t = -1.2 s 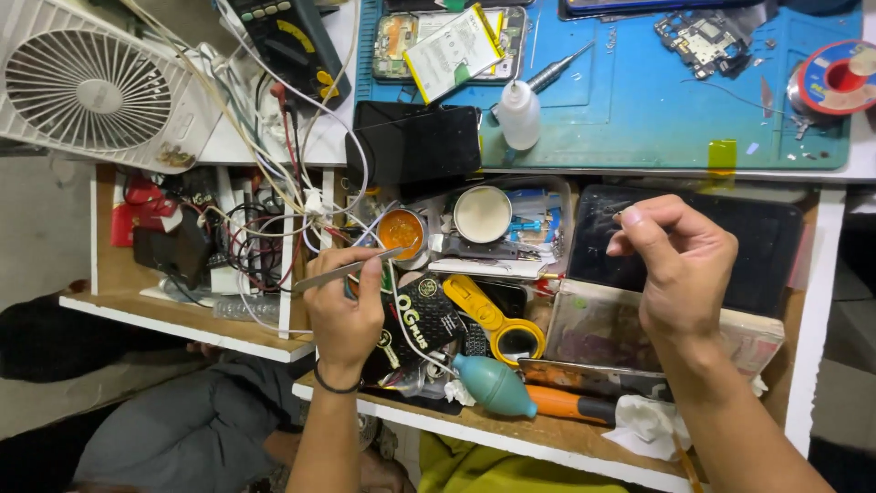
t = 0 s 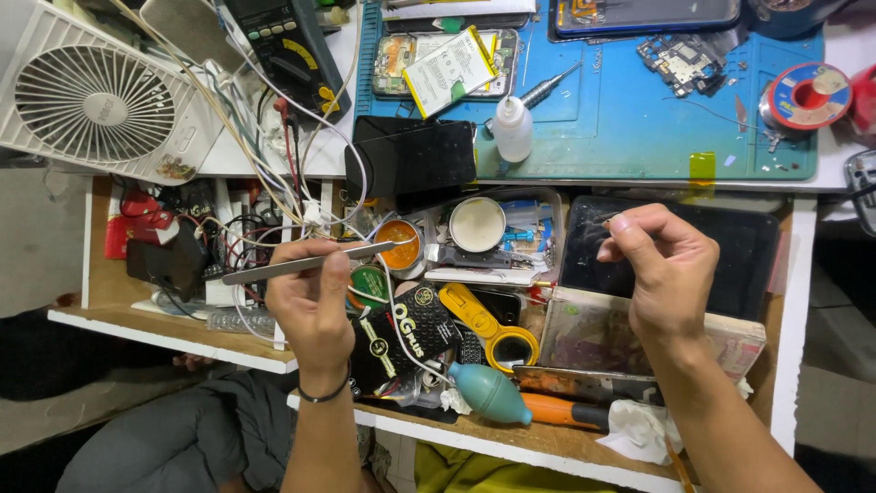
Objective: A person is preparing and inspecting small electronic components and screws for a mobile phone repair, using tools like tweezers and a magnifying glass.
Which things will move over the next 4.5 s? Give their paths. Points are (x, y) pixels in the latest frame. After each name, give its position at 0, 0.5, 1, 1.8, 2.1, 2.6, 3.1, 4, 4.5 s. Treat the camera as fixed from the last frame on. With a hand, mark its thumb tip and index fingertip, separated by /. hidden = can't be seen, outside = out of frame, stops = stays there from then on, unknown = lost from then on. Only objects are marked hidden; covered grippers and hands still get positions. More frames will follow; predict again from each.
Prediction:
curved metal tweezers: (318, 262) (511, 257) (528, 268) (530, 270) (529, 270) (365, 252) (371, 253) (466, 231) (548, 275)
left hand: (343, 253)/(339, 249) (541, 246)/(538, 246) (553, 266)/(549, 263) (554, 268)/(551, 263) (551, 268)/(548, 263) (388, 250)/(386, 246) (387, 255)/(386, 255) (487, 227)/(482, 224) (569, 271)/(570, 273)

